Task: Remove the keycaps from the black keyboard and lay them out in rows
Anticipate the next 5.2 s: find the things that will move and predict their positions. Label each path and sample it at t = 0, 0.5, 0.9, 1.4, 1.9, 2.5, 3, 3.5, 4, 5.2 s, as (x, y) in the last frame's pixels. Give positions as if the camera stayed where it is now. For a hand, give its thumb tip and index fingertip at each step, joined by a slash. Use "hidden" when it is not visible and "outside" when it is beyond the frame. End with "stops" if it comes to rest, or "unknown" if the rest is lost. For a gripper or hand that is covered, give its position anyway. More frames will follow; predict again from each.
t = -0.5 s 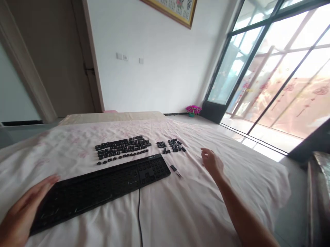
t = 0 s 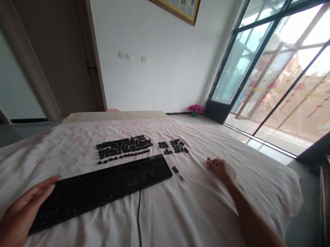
pink cleaning cloth: (210, 163) (151, 159) (70, 183) (111, 174) (66, 194) (47, 205) (90, 184) (88, 194) (40, 213) (130, 172)
right hand: (209, 161)/(211, 164) (153, 159)/(153, 162) (70, 179)/(67, 182) (106, 175)/(107, 177) (68, 193)/(60, 198) (50, 201)/(38, 210) (91, 182)/(90, 190) (88, 194)/(89, 198) (45, 210)/(32, 219) (129, 174)/(128, 177)

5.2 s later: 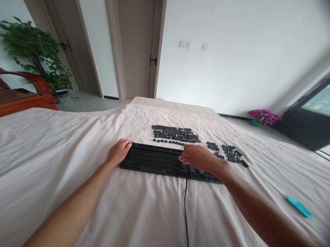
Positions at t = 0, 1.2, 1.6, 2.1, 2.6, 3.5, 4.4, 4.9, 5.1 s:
pink cleaning cloth: (183, 160) (174, 161) (175, 158) (175, 154) (174, 157) (176, 156) (171, 156) (182, 158) (166, 163)
left hand: (130, 144)/(133, 143) (172, 152)/(172, 153) (173, 152)/(173, 152) (171, 148)/(169, 147) (175, 154)/(172, 143) (170, 159)/(178, 155) (135, 144)/(137, 140) stops
right hand: (184, 161)/(182, 163) (180, 154)/(176, 154) (180, 156)/(180, 157) (179, 155)/(181, 149) (181, 156)/(178, 156) (182, 153)/(178, 153) (172, 156)/(167, 157) (186, 158)/(181, 161) (169, 162)/(163, 164)

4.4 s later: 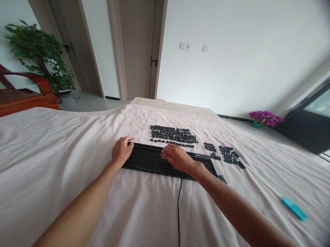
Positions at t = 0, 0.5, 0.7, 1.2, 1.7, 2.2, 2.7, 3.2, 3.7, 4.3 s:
pink cleaning cloth: (166, 156) (177, 158) (161, 162) (174, 161) (171, 168) (168, 173) (190, 153) (192, 163) (189, 157) (189, 158)
right hand: (167, 156)/(162, 157) (181, 158)/(175, 160) (164, 161)/(158, 163) (178, 160)/(173, 164) (176, 167)/(171, 172) (174, 173)/(167, 177) (190, 152)/(187, 151) (196, 162)/(192, 163) (191, 159)/(186, 158) (194, 158)/(188, 160)

